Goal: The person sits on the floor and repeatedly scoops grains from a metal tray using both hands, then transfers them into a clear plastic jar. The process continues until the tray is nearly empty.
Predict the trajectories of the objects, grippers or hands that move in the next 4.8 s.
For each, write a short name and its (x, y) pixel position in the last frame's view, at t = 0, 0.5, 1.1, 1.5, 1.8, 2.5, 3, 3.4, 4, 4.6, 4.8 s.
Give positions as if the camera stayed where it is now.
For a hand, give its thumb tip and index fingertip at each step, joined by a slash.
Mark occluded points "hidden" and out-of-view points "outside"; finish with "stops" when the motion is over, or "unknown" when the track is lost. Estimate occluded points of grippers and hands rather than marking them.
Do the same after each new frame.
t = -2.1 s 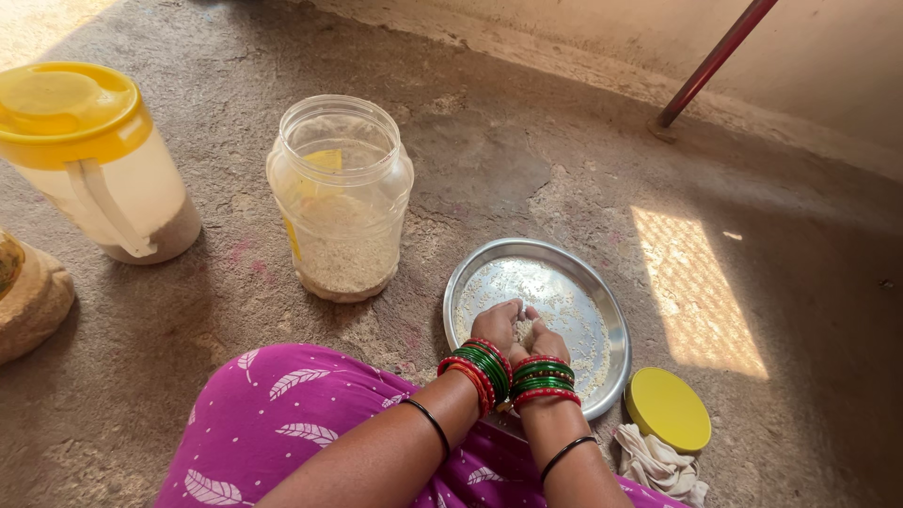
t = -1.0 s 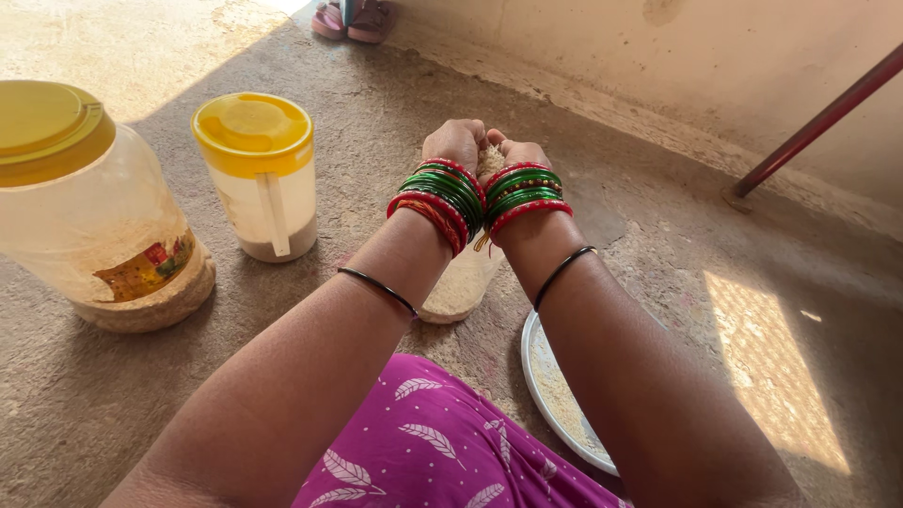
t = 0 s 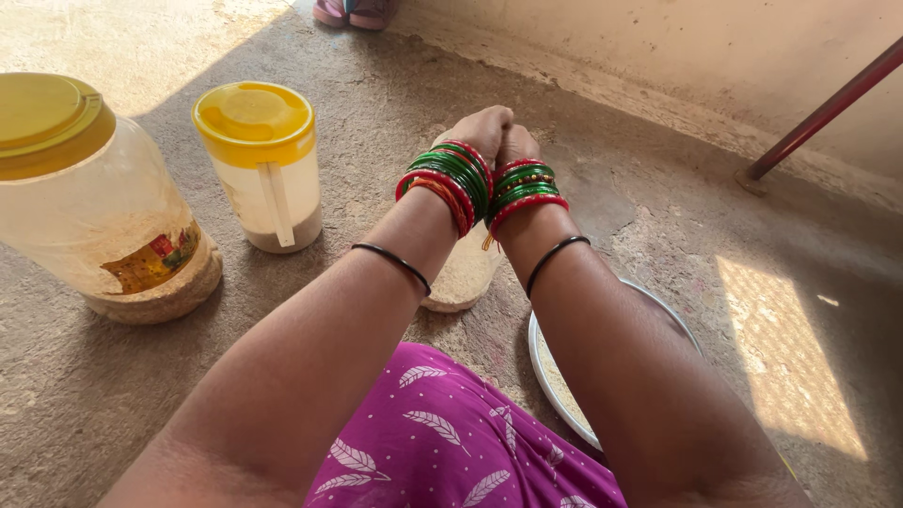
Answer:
rice grains: (537, 283) (583, 400) (583, 400) (618, 347) (603, 337) (574, 345) (581, 391) (578, 405) stops
left hand: (506, 113)/(508, 133) (641, 251)/(634, 261) (608, 340)/(578, 328) (602, 334)/(574, 316) (606, 334)/(582, 314) (602, 327)/(572, 308) (605, 331)/(576, 316) (596, 329)/(578, 317) (558, 341)/(585, 303) (572, 329)/(583, 310) (568, 338)/(570, 319)
right hand: (506, 121)/(484, 131) (634, 245)/(605, 242) (646, 361)/(678, 375) (611, 337)/(647, 334) (594, 328)/(613, 309) (568, 322)/(570, 297) (632, 365)/(622, 347) (596, 375)/(589, 359) (633, 297)/(634, 288) (632, 342)/(611, 326) (685, 362)/(666, 336)

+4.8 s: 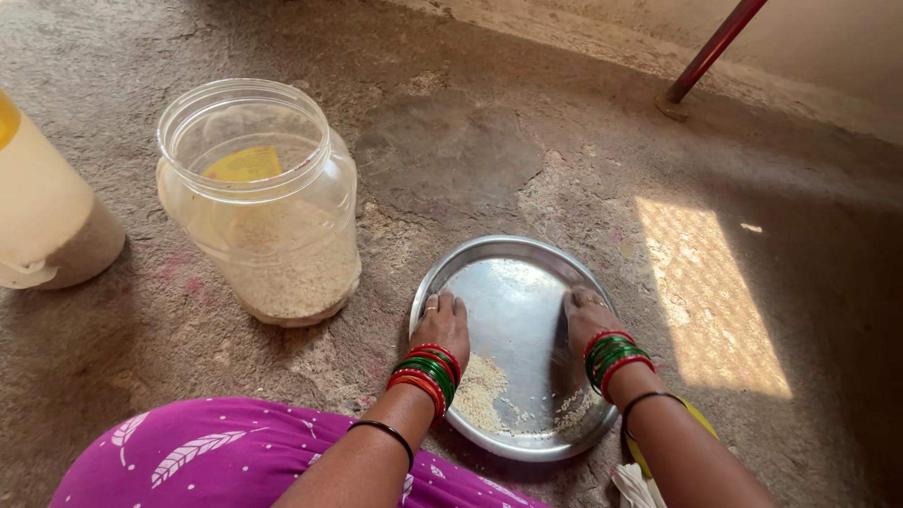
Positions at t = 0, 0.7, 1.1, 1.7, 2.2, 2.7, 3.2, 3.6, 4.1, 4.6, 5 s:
rice grains: (480, 392) (480, 392) (482, 383) (478, 377) (480, 382) (479, 367) (502, 325) (419, 152) (315, 101) (323, 109) (467, 366)
left hand: (451, 323)/(453, 300) (454, 356)/(455, 318) (467, 394)/(456, 346) (466, 385)/(465, 352) (468, 380)/(465, 350) (459, 341)/(479, 352) (465, 292)/(490, 311) (330, 75)/(370, 97) (198, 19)/(235, 27) (227, 40)/(271, 84) (416, 93)/(417, 115)
right hand: (588, 329)/(568, 301) (519, 411)/(534, 375) (482, 398)/(491, 374) (482, 394)/(476, 371) (479, 383)/(482, 377) (517, 367)/(496, 356) (546, 315)/(511, 322) (446, 113)/(403, 111) (313, 41)/(269, 35) (285, 70)/(272, 83) (395, 146)/(370, 164)

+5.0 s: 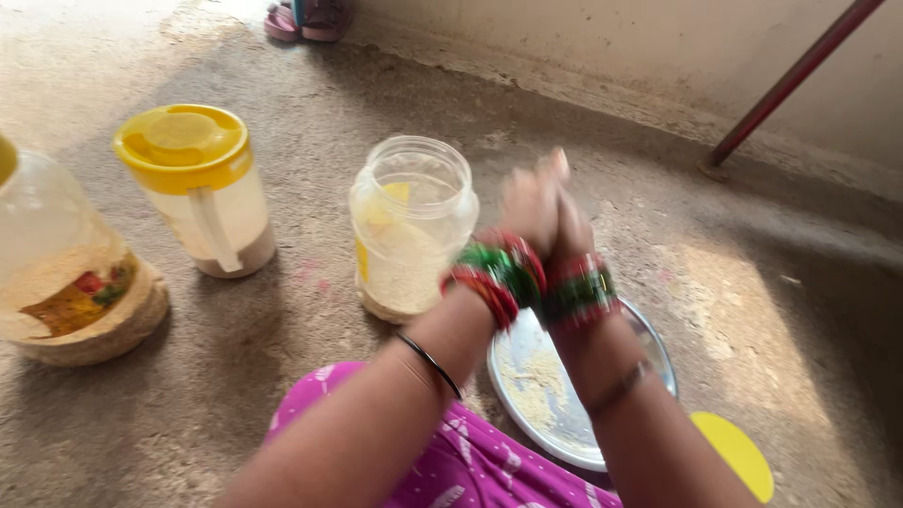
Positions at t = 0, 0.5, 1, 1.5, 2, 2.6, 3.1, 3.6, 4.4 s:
rice grains: (536, 384) (536, 384) (537, 405) (551, 408) (556, 389) (523, 214) (551, 292) (592, 404) (592, 404)
left hand: (557, 165)/(540, 176) (509, 294)/(521, 312) (507, 300)/(519, 313) (541, 362)/(527, 361) (552, 360)/(561, 373) (501, 185)/(521, 200) (439, 104)/(461, 131) (518, 334)/(518, 344) (507, 366)/(498, 343)
right hand: (527, 198)/(500, 210) (630, 336)/(603, 331) (545, 384)/(530, 369) (567, 432)/(575, 378) (571, 383)/(561, 368) (546, 196)/(524, 194) (454, 120)/(433, 135) (613, 345)/(598, 339) (641, 404)/(637, 390)

